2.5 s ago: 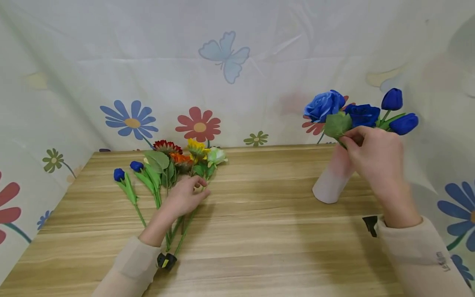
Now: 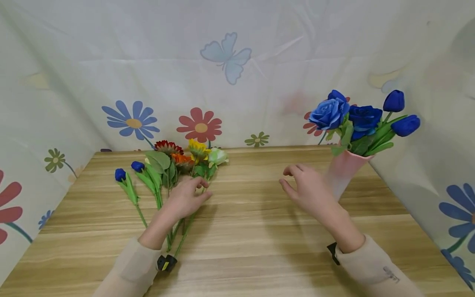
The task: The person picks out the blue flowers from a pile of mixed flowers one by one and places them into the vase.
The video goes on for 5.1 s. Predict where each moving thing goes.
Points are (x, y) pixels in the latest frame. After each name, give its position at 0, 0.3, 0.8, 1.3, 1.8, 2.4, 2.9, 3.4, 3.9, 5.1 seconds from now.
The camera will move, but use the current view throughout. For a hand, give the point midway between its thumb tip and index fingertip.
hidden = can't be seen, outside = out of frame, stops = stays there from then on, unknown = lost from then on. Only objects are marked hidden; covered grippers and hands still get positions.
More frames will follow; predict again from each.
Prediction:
blue tulip: (154, 191) (154, 191) (154, 191) (154, 191) (154, 191) (146, 179) (143, 179) (140, 179) (150, 181) (164, 172)
left hand: (215, 188) (215, 189) (210, 186) (191, 178) (172, 181) (163, 192) (162, 194) (162, 194) (157, 184) (168, 169)
right hand: (284, 179) (283, 190) (287, 187) (290, 187) stops

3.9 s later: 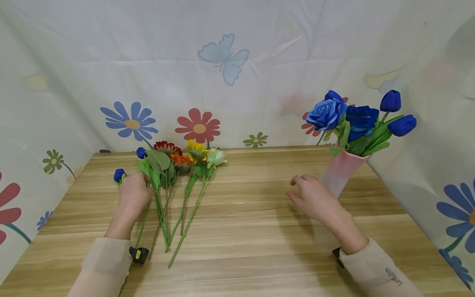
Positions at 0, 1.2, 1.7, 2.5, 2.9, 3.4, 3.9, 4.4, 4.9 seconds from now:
blue tulip: (148, 181) (161, 173) (177, 171) (207, 177) (215, 177) (230, 181) (238, 184) stops
left hand: (156, 185) (167, 169) (183, 167) (212, 174) (222, 175) (236, 178) (244, 182) stops
right hand: (291, 188) (291, 188) (289, 189) (277, 194) (270, 198) (257, 204) (245, 209) (244, 211) (244, 203)

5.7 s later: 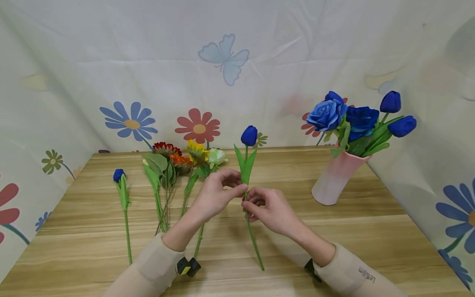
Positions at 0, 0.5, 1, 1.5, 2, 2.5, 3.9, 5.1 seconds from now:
blue tulip: (245, 185) (252, 185) (255, 185) (262, 184) (265, 180) (266, 182) (299, 157) (361, 117)
left hand: (250, 182) (244, 181) (230, 185) (219, 186) (215, 187) (217, 190) stops
right hand: (247, 203) (253, 196) (259, 191) (266, 189) (270, 182) (275, 179) (304, 156) (355, 124)

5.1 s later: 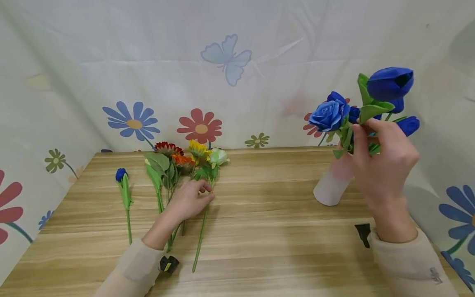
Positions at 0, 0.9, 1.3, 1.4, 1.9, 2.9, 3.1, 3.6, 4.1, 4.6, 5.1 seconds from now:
blue tulip: (364, 118) (349, 141) (346, 137) (346, 138) (348, 141) (351, 147) (351, 149) (347, 147) stops
right hand: (358, 124) (349, 145) (347, 140) (346, 141) (347, 140) (352, 150) (352, 151) (350, 151) (345, 147) (343, 138) (297, 164)

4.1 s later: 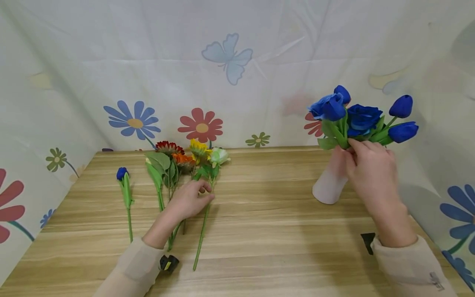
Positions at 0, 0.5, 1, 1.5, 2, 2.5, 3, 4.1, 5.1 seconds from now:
right hand: (347, 147) (344, 138) (298, 164) (282, 183) (284, 187) (285, 188) (286, 190) (287, 192) (288, 194)

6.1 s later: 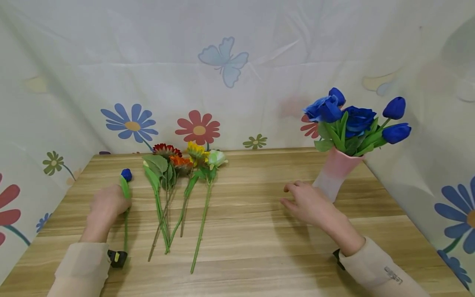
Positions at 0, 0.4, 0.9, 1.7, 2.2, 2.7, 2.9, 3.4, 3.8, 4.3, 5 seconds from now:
blue tulip: (127, 203) (131, 199) (137, 192) (152, 184) (159, 180) (180, 180) (185, 179) (204, 181) (217, 179) (231, 180) (243, 182)
left hand: (131, 202) (137, 200) (145, 194) (159, 181) (167, 175) (187, 175) (193, 174) (211, 176) (225, 176) (237, 178) (247, 181)
right hand: (285, 196) (285, 196) (285, 195) (284, 195) (283, 195) (282, 195) (280, 195) (274, 195) (268, 198) (253, 200) (247, 192)

